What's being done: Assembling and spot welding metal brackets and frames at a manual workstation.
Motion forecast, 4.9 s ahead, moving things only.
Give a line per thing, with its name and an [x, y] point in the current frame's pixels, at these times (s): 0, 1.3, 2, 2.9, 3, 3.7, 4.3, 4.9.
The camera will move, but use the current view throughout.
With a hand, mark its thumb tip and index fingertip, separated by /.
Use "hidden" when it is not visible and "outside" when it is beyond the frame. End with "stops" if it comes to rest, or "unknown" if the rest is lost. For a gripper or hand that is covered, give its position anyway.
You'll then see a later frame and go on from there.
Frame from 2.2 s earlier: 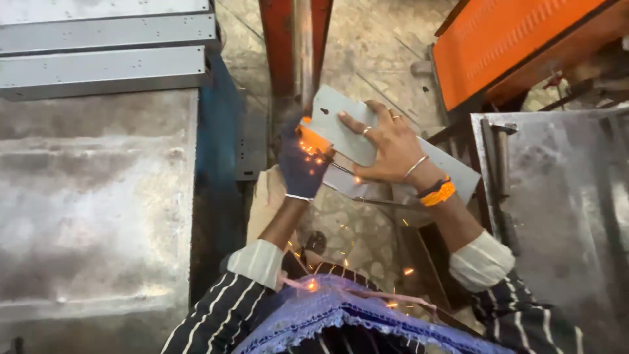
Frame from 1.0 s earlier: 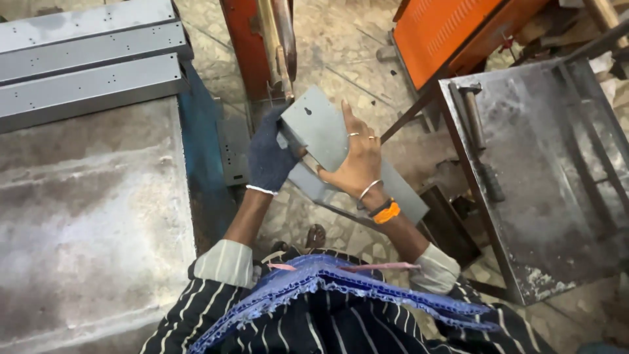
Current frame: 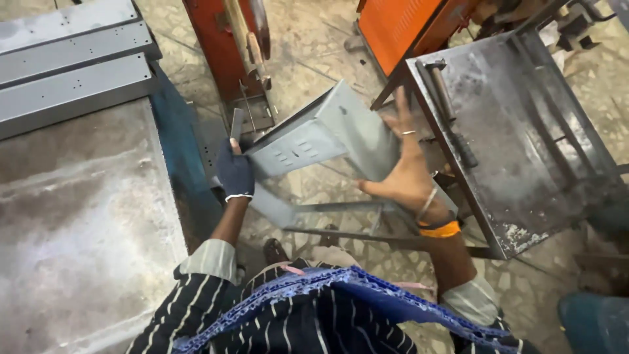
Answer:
gray vented sheet-metal frame: [344, 172] [273, 174] [291, 176] [253, 187] [256, 194] [255, 191] [233, 138] [232, 127]
small flat metal strip: [237, 128] [340, 132] [322, 134] [211, 131] [221, 133] [213, 127] [195, 75] [194, 67]
left hand: [231, 140]/[235, 143] [327, 157]/[322, 141] [308, 156]/[304, 141] [197, 142]/[206, 159] [211, 144]/[221, 160] [207, 138]/[218, 155] [186, 85]/[201, 103] [187, 78]/[202, 95]
right hand: [357, 185]/[400, 92] [311, 177]/[316, 155] [302, 180]/[312, 176] [318, 168]/[325, 164] [319, 164]/[326, 163] [285, 136]/[274, 124] [256, 128]/[264, 51] [253, 111]/[248, 54]

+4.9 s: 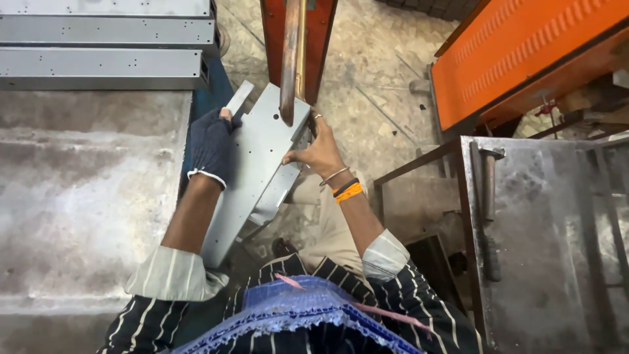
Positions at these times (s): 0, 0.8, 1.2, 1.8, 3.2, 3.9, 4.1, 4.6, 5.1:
gray vented sheet-metal frame: [251, 177] [258, 176] [258, 176] [264, 175] [260, 179] [257, 188] [257, 189] [259, 183] [262, 183]
small flat metal strip: [238, 99] [259, 157] [271, 172] [323, 127] hidden hidden hidden hidden [312, 129]
left hand: [227, 110]/[237, 128] [246, 166]/[250, 155] [268, 176]/[264, 151] [271, 144]/[261, 112] [271, 142]/[260, 115] [266, 150]/[256, 121] [267, 151]/[259, 122] [268, 150]/[264, 120] [269, 152]/[262, 129]
right hand: [280, 160]/[298, 101] [305, 166]/[329, 141] [285, 190]/[282, 178] [331, 132]/[327, 123] [285, 147]/[310, 109] [283, 153]/[307, 116] [284, 153]/[305, 117] [286, 152]/[306, 113] [306, 140]/[301, 121]

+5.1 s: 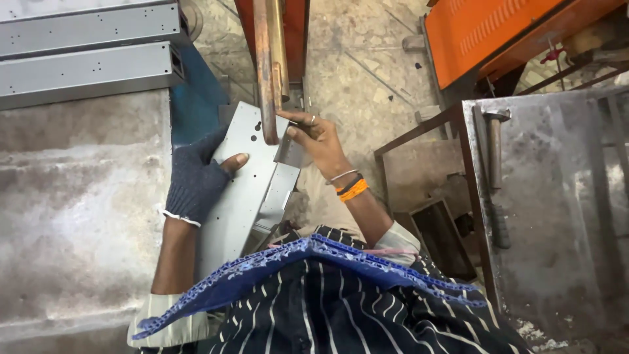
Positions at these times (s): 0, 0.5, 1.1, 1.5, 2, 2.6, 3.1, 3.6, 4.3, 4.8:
left hand: [246, 156]/[236, 131] [248, 162]/[231, 130] [249, 161]/[236, 131] [248, 163]/[236, 130] [248, 160]/[235, 126] [247, 159]/[235, 129] [248, 161]/[236, 129] [251, 157]/[243, 127] [250, 152]/[240, 120] [250, 136]/[240, 109]
right hand: [287, 134]/[279, 114] [287, 127]/[279, 118] [272, 170]/[280, 122] [266, 162]/[288, 122] [268, 160]/[287, 120] [265, 160]/[285, 119] [265, 162]/[284, 119] [267, 158]/[292, 118] [267, 155]/[292, 113] [277, 134]/[295, 100]

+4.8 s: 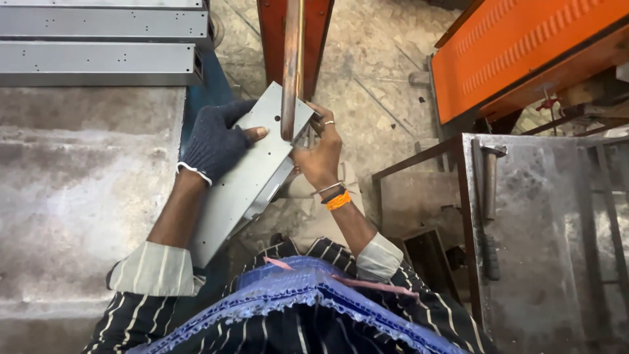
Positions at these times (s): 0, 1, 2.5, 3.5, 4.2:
gray vented sheet-metal frame: [248, 175] [220, 167] [230, 221] [378, 205] [585, 345]
small flat metal strip: hidden hidden [334, 152] [477, 169] [525, 186]
left hand: [264, 130]/[257, 103] [257, 111]/[249, 104] [257, 154]/[251, 162] [473, 185]/[455, 185] [535, 197]/[523, 201]
right hand: [287, 133]/[310, 104] [277, 167]/[308, 124] [347, 166]/[347, 165] [414, 265]/[423, 262] [620, 301]/outside

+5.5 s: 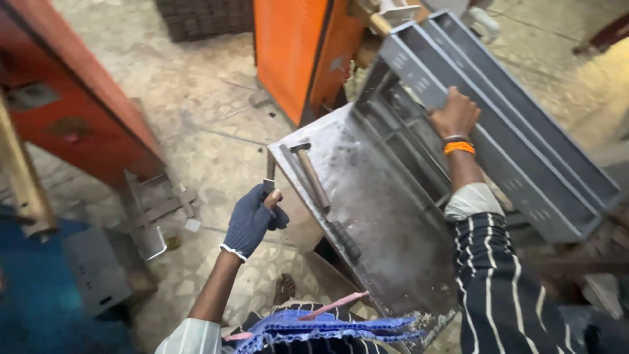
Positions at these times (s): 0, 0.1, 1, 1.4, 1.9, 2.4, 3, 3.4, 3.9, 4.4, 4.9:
gray vented sheet-metal frame: [472, 148] [468, 148] [375, 153] [375, 153] [375, 153] [375, 153] [375, 153] [375, 153] [375, 153] [375, 153] hidden
small flat metal strip: [268, 189] [267, 197] outside hidden hidden hidden [64, 317] [92, 303] [121, 314] outside outside
left hand: [276, 192]/[278, 202] [272, 196]/[270, 206] outside outside outside [88, 349]/[86, 349] [68, 317]/[113, 326] [96, 305]/[131, 307] [118, 306]/[150, 312] outside outside
right hand: [430, 109]/[448, 96] [433, 109]/[455, 89] [109, 305]/[125, 294] [92, 351]/[102, 338] [100, 353]/[107, 344] [120, 314]/[121, 303] [202, 232]/[191, 244] [157, 270]/[152, 258] [153, 282]/[151, 262] [105, 328]/[108, 308] [42, 340]/[46, 318]

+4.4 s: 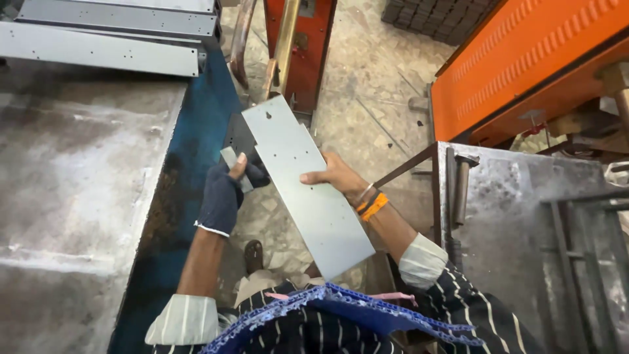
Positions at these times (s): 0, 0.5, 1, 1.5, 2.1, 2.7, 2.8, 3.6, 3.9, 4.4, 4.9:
gray vented sheet-metal frame: [307, 187] [278, 170] [269, 167] [264, 163] [260, 158] [267, 158] [266, 158] [273, 162] [269, 159] [257, 155] [260, 157]
small flat metal strip: [235, 167] [225, 153] [242, 154] [206, 122] [212, 100] hidden hidden hidden [231, 89] [212, 94] [215, 85]
left hand: [242, 157]/[256, 173] [234, 142]/[243, 161] [250, 148]/[258, 162] [215, 123]/[228, 132] [214, 102]/[219, 98] [221, 96]/[233, 82] [230, 111]/[239, 89] [253, 131]/[238, 100] [245, 130]/[237, 90] [209, 95]/[209, 84] [212, 89]/[213, 83]
right hand: [302, 181]/[298, 170] [274, 156]/[272, 144] [259, 151]/[282, 116] [238, 164]/[275, 106] [242, 152]/[273, 100] [247, 154]/[265, 95] stops

